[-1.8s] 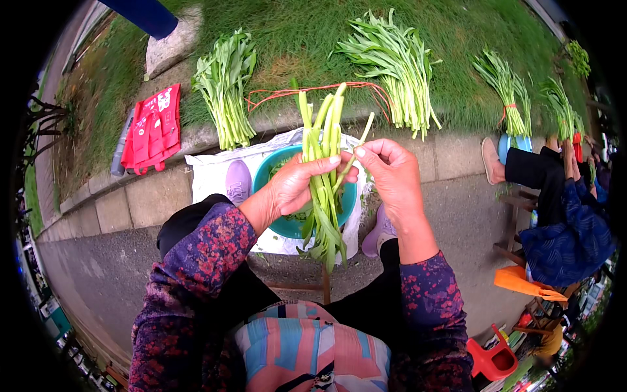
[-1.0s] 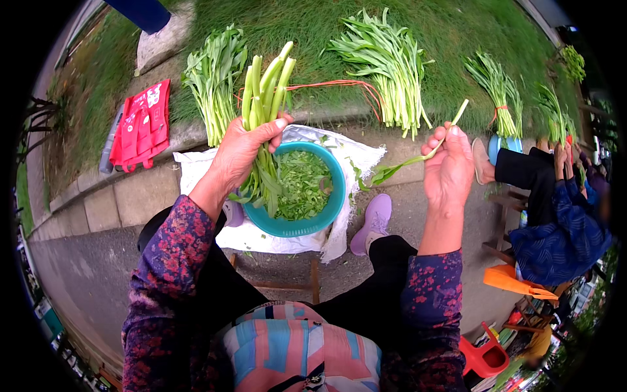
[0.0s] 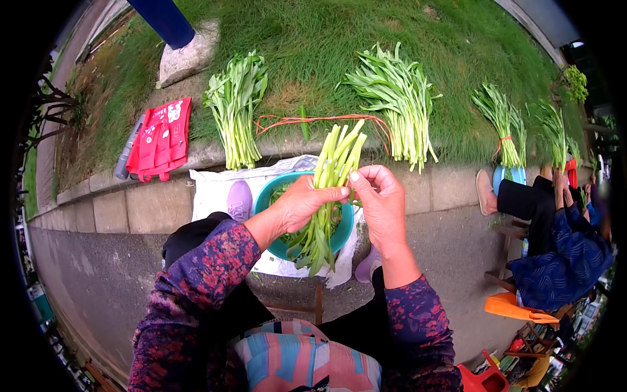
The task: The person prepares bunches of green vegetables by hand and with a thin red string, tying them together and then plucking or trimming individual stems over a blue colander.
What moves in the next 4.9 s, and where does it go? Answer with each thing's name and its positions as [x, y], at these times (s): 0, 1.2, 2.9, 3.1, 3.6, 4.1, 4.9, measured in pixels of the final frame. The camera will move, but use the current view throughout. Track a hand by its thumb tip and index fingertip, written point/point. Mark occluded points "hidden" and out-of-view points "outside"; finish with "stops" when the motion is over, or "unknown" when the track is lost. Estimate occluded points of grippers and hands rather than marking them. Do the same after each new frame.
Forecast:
small bunch of green leafy stems: [327, 192] [340, 203] [369, 194] [332, 205] [326, 204] [328, 190] [322, 189]
left hand: [346, 188]/[350, 183] [351, 190]/[358, 190] [319, 174]/[319, 172] [339, 198]/[344, 187] [345, 202]/[349, 195] [337, 182]/[340, 163] [334, 181]/[340, 169]
right hand: [354, 174]/[355, 176] [370, 168]/[353, 161] [369, 168]/[360, 171] [353, 170]/[340, 172] [340, 173]/[336, 175] [345, 179]/[348, 179] [348, 182]/[348, 184]

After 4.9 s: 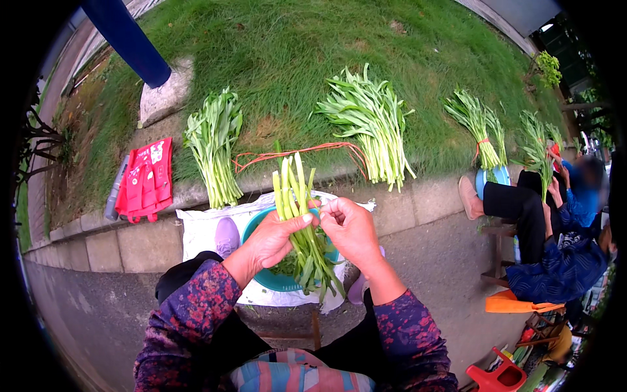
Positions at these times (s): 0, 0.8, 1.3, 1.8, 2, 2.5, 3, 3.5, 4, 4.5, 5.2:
small bunch of green leafy stems: [300, 223] [281, 215] [264, 199] [308, 226] [311, 228] [308, 224] [286, 214] [322, 248] [323, 251] [314, 242] [303, 238]
left hand: [309, 215]/[316, 202] [280, 197]/[287, 194] [265, 180]/[274, 167] [316, 212]/[323, 196] [319, 213]/[324, 191] [316, 216]/[325, 202] [293, 199]/[303, 186] [330, 244]/[348, 241] [330, 247]/[344, 236] [319, 235]/[324, 202] [319, 228]/[324, 221]
right hand: [324, 214]/[325, 215] [320, 209]/[320, 211] [319, 229]/[313, 225] [327, 207]/[326, 208] [326, 211]/[327, 210] [331, 209]/[330, 212] [328, 239]/[322, 229] [332, 205]/[317, 209] [321, 215]/[307, 220] [313, 208]/[304, 212] [319, 208]/[326, 194]

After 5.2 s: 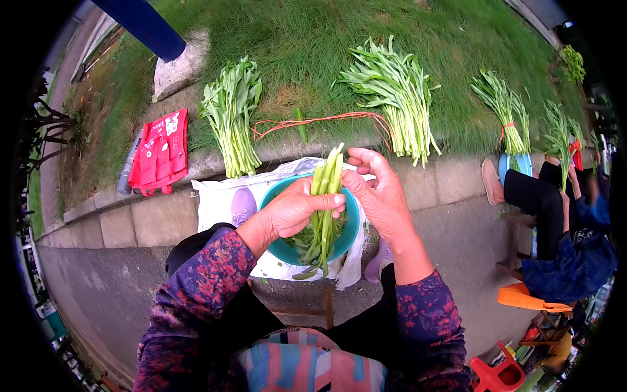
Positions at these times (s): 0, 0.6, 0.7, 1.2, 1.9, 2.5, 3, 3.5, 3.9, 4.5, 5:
small bunch of green leafy stems: [323, 208] [321, 201] [321, 200] [318, 198] [321, 201] [322, 203] [329, 206] [319, 205] [315, 197] [315, 192] [310, 194]
left hand: [341, 198]/[346, 191] [316, 169]/[327, 161] [318, 170]/[328, 163] [318, 172]/[324, 169] [321, 176]/[325, 169] [326, 181]/[327, 174] [336, 187]/[340, 182] [304, 166]/[320, 161] [302, 164]/[323, 154] [311, 166]/[317, 160] [322, 168]/[320, 157]
right hand: [342, 175]/[350, 162] [331, 189]/[338, 182] [330, 190]/[336, 183] [336, 192]/[342, 188] [329, 191]/[339, 188] [335, 187]/[337, 191] [340, 193]/[344, 199] [343, 194]/[345, 186] [339, 189]/[336, 190] [347, 181]/[347, 182] [326, 201]/[335, 185]

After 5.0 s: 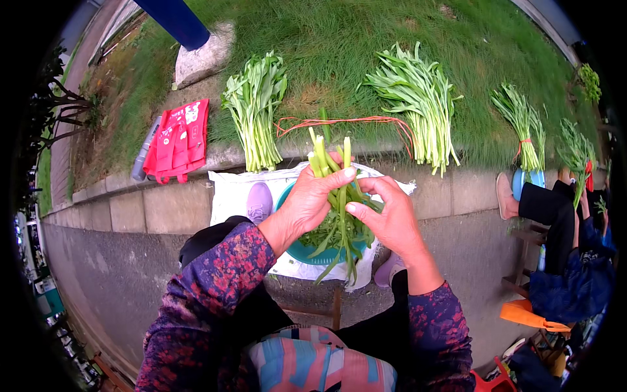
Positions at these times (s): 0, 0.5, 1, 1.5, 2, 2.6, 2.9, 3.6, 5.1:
small bunch of green leafy stems: [336, 196] [343, 200] [309, 177] [319, 183] [340, 193] [337, 195] [333, 196] [327, 197] [335, 203]
left hand: [351, 170]/[348, 160] [348, 167]/[356, 162] [304, 150]/[310, 142] [325, 165]/[330, 159] [347, 166]/[350, 164] [343, 165]/[348, 165] [340, 169]/[346, 169] [335, 168]/[339, 168] [351, 182]/[352, 180]
right hand: [352, 204]/[361, 189] [369, 188]/[364, 183] [452, 167]/[442, 163] [397, 172]/[392, 172] [362, 191]/[360, 190] [364, 194]/[363, 194] [369, 195]/[366, 193] [359, 201]/[358, 198] [360, 190]/[358, 190]

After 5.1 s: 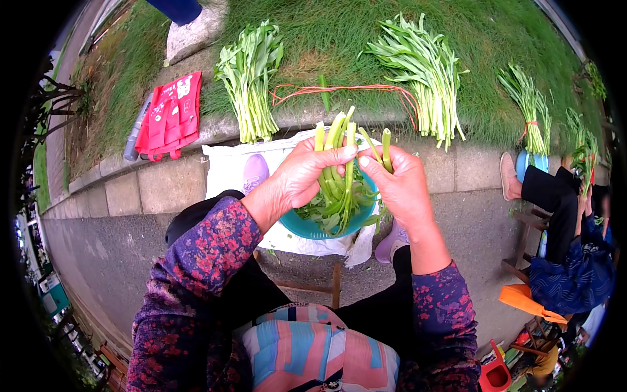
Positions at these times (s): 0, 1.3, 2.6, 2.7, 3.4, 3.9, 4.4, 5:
small bunch of green leafy stems: [336, 171] [336, 169] [349, 202] [352, 215] [330, 202] [339, 175] [350, 171] [357, 178]
left hand: [354, 149]/[355, 147] [346, 139]/[353, 139] [376, 217]/[397, 181] [371, 232]/[398, 201] [366, 196]/[367, 198] [360, 142]/[370, 138] [357, 138]/[373, 137] [363, 145]/[375, 147]
right hand: [363, 158]/[361, 158] [366, 159]/[363, 150] [404, 138]/[400, 135] [409, 137]/[403, 134] [434, 134]/[428, 130] [370, 153]/[363, 141] [354, 165]/[347, 157] [363, 159]/[352, 147]

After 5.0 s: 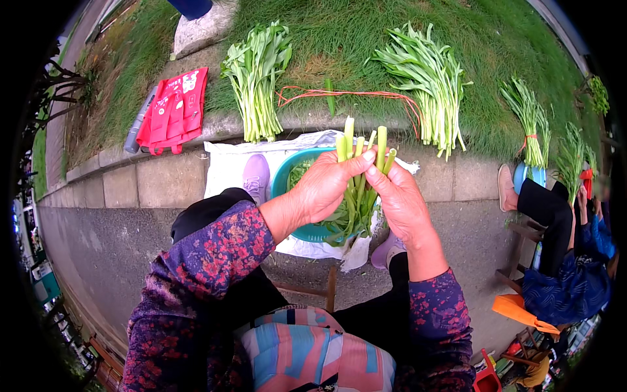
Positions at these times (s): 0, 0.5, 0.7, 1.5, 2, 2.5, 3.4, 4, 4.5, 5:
small bunch of green leafy stems: [362, 182] [367, 185] [366, 186] [362, 195] [392, 170] [359, 194] [225, 76] [230, 95] [234, 92] [234, 88]
left hand: [370, 151]/[380, 153] [377, 154]/[388, 150] [374, 148]/[387, 145] [391, 155]/[383, 153] [388, 188]/[379, 212] [329, 169]/[368, 174] [236, 90]/[234, 93] [240, 100]/[239, 107] [249, 94]/[255, 104] [241, 96]/[249, 104]
right hand: [369, 165]/[358, 152] [379, 158]/[365, 150] [377, 161]/[364, 152] [356, 189]/[353, 169] [417, 153]/[412, 145] [361, 199]/[360, 182] [290, 150]/[289, 146] [275, 126]/[285, 125] [249, 116]/[255, 119] [236, 117]/[240, 119]

